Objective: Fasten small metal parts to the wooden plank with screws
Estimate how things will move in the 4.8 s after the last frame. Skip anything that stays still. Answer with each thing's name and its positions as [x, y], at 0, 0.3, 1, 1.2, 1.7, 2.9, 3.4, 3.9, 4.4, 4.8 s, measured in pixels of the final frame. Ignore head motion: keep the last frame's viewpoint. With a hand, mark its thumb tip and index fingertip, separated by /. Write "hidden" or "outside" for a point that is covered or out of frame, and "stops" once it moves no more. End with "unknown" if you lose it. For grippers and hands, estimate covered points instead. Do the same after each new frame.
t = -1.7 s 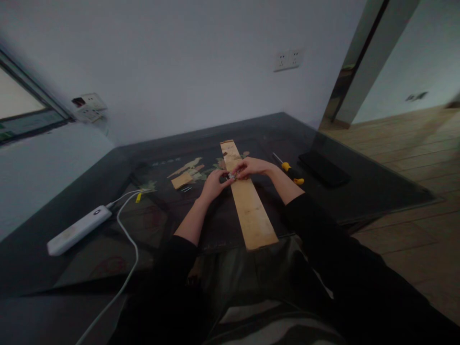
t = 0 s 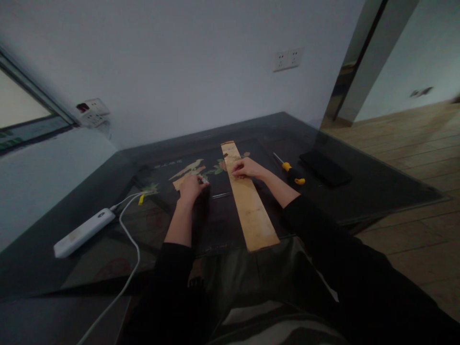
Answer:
bunch of small screws: [188, 191] [188, 191] [188, 191] [188, 191] hidden [190, 191] [191, 191] [193, 189] [190, 188] [187, 181]
right hand: [231, 176]/[232, 174] [230, 177]/[230, 175] [222, 179]/[220, 179] [222, 179]/[219, 176] [226, 175]/[222, 174] [226, 178]/[222, 178] stops

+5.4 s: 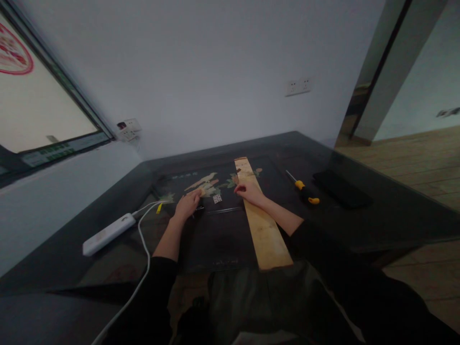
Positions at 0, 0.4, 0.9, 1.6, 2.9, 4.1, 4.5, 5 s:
long wooden plank: [258, 213] [258, 213] [258, 213] [255, 209] [222, 204] stops
yellow and black screwdriver: [303, 188] [303, 188] [303, 188] [303, 188] [303, 188] [278, 194] [238, 188] [181, 191]
left hand: [199, 195]/[202, 191] [199, 198]/[200, 192] [208, 198]/[208, 190] [212, 192]/[215, 190] [206, 187]/[207, 180] [264, 195]/[263, 207] [240, 183]/[244, 193] [186, 187]/[184, 192]
right hand: [238, 193]/[234, 194] [238, 193]/[234, 194] [238, 189]/[233, 188] [270, 283]/[255, 242] [214, 264]/[211, 235] [283, 208]/[274, 197] [249, 219]/[252, 194] [255, 222]/[248, 215]

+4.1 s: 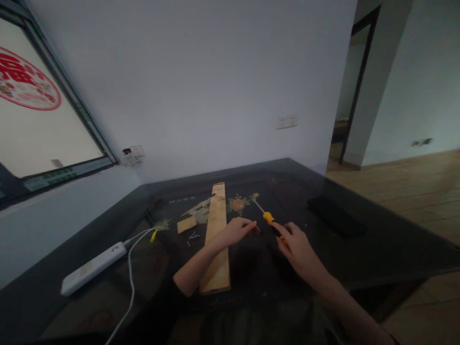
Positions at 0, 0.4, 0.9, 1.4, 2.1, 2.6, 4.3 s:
yellow and black screwdriver: [272, 222] [234, 216] [177, 218] [186, 217] [186, 217] [186, 216] [181, 219]
left hand: [259, 223]/[259, 235] [236, 211]/[240, 221] [182, 213]/[180, 218] [190, 215]/[188, 218] [189, 214]/[186, 217] [185, 214]/[185, 213] [268, 234]/[276, 218]
right hand: [279, 237]/[269, 224] [245, 249]/[247, 223] [251, 253]/[244, 244] [251, 255]/[243, 250] [251, 257]/[244, 253] [251, 257]/[244, 253] [229, 220]/[230, 223]

